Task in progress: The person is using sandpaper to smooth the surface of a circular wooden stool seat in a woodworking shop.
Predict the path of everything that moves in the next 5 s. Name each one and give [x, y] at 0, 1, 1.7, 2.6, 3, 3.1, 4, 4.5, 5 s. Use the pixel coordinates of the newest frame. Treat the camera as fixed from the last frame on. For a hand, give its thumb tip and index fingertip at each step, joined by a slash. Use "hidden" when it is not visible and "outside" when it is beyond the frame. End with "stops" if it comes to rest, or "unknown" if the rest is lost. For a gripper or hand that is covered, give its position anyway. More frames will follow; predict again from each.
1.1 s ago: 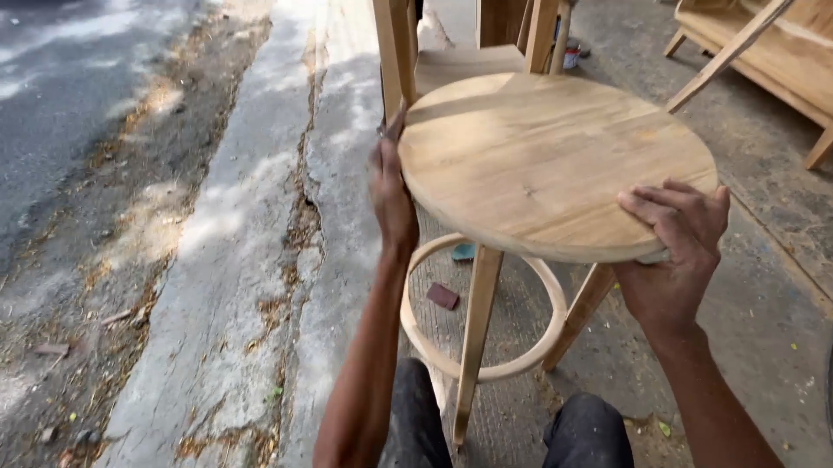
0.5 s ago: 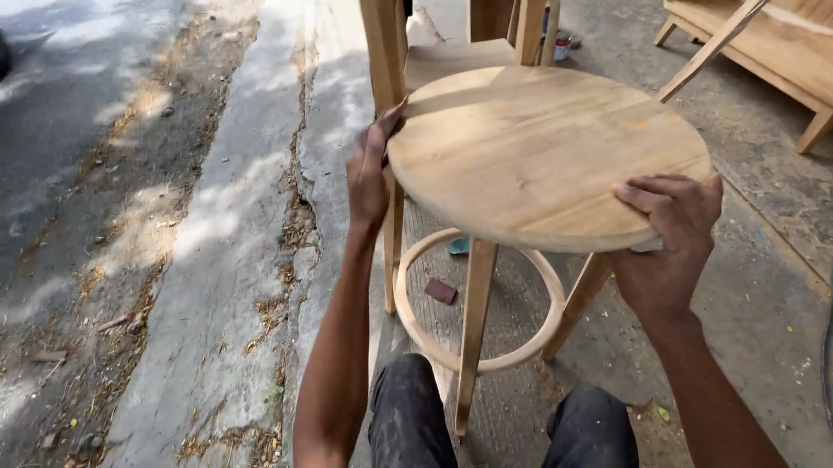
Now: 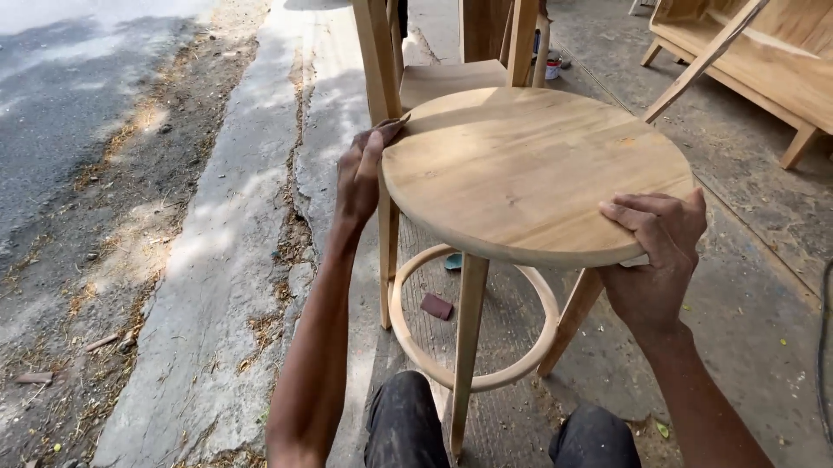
teal-backed folded sandpaper: [392, 127] [387, 123] [382, 165] [409, 213] [396, 214] [376, 194] [457, 234] [495, 229] [637, 335]
left hand: [375, 134]/[400, 121] [374, 117]/[388, 141] [394, 197]/[390, 158] [433, 247]/[412, 202] [408, 237]/[385, 196] [408, 229]/[380, 189] [475, 260]/[445, 215] [526, 282]/[514, 231] [613, 380]/[627, 350]
right hand: [584, 237]/[604, 212] [573, 238]/[596, 215] [580, 230]/[607, 213] [590, 225]/[613, 213] [581, 235]/[605, 219] [585, 234]/[608, 219] [583, 225]/[610, 210] [593, 227]/[613, 215] [605, 261]/[628, 220]

